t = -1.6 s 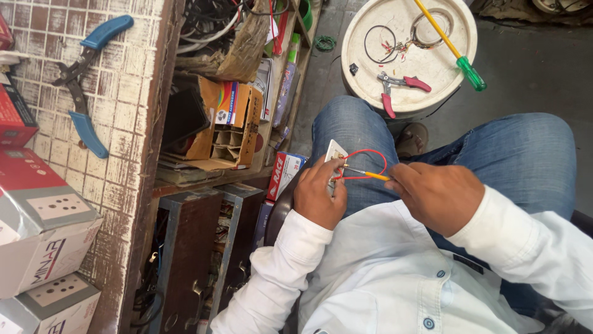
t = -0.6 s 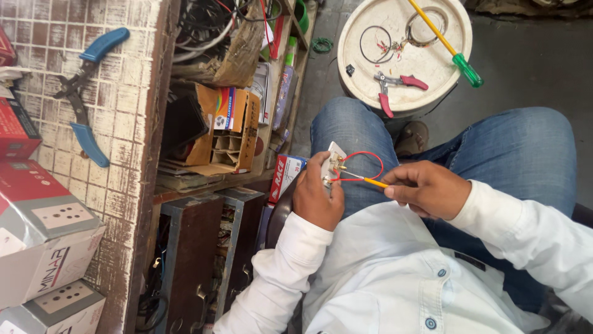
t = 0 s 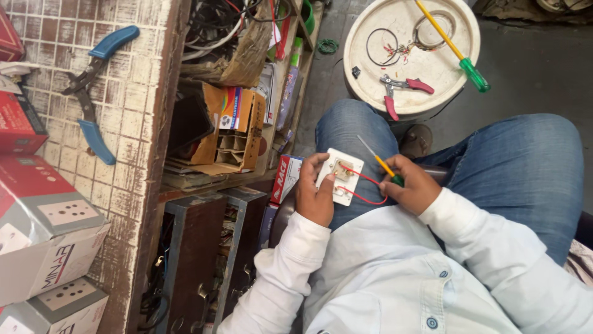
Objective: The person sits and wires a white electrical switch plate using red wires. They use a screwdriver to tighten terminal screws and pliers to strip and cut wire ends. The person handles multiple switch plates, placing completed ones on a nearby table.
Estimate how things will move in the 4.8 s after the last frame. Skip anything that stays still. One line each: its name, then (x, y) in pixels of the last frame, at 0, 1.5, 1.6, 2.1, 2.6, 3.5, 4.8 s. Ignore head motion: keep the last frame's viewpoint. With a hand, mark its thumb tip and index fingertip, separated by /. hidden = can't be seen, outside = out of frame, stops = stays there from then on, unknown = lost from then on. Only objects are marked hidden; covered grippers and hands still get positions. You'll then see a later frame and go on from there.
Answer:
white switch plate with red wire loop: (339, 176) (341, 179) (340, 180) (342, 181) (363, 180) (348, 203) outside
small yellow screwdriver with green handle: (385, 166) (389, 181) (388, 181) (399, 141) (409, 138) (412, 137) (400, 134)
left hand: (331, 174)/(326, 153) (348, 179)/(352, 168) (348, 180)/(352, 169) (337, 170)/(330, 151) (344, 171)/(337, 153) (341, 171)/(343, 164) outside
right hand: (380, 186)/(382, 171) (418, 200)/(402, 186) (421, 200)/(401, 185) (409, 158)/(405, 148) (392, 153)/(392, 146) (400, 144)/(395, 146) (387, 148)/(385, 148)

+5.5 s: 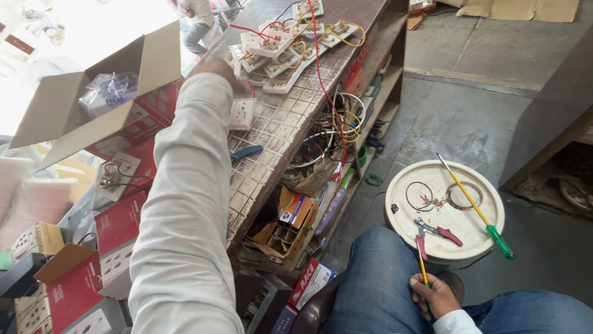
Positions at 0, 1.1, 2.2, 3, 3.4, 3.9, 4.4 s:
small yellow screwdriver with green handle: (423, 272) (429, 265) (424, 243) (431, 264) (418, 255) (421, 268) (426, 272)
white switch and socket plate: hidden (260, 49) (260, 49) (242, 46) (209, 28) (382, 306) (404, 309)
second white switch and socket plate: hidden (254, 57) (254, 57) (229, 51) (204, 46) (411, 315) hidden
white switch plate with loose red wires: (271, 40) (205, 24) (210, 101) stops
left hand: (247, 89)/(225, 83) (207, 44)/(212, 30) (270, 68)/(251, 60) (245, 46)/(229, 45) (225, 46)/(190, 27) (402, 325)/(411, 313) outside/(388, 288)
right hand: (411, 279)/(411, 282) (404, 267)/(408, 267) (394, 229)/(396, 233) (404, 260)/(404, 261) (401, 257)/(398, 265) (438, 269)/(409, 270) (422, 284)/(412, 282)

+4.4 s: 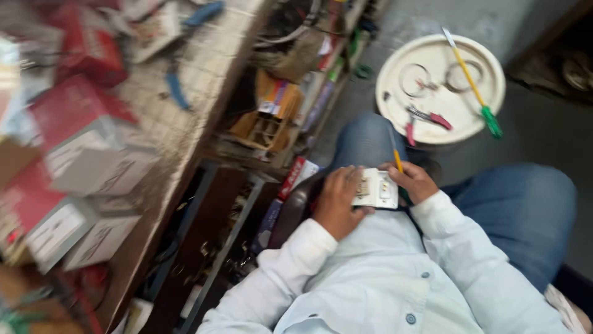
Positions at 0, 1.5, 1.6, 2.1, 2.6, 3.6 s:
small yellow screwdriver with green handle: (398, 161) (431, 123) (433, 119) (423, 112) stops
long red wire: hidden outside outside (283, 84) (296, 39) (271, 73)
pink-handled cutting pliers: (419, 121) (419, 121) (419, 121) (405, 135) (412, 125) (419, 164)
left hand: (374, 217)/(362, 169) (332, 88)/(328, 88) (331, 89)/(327, 89) (385, 167)/(389, 164) (385, 139)/(397, 136) (393, 164)/(392, 156)
right hand: (393, 174)/(383, 174) (430, 137)/(440, 128) (436, 132)/(444, 124) (387, 162)/(410, 127) (398, 145)/(411, 121) (408, 198)/(400, 162)

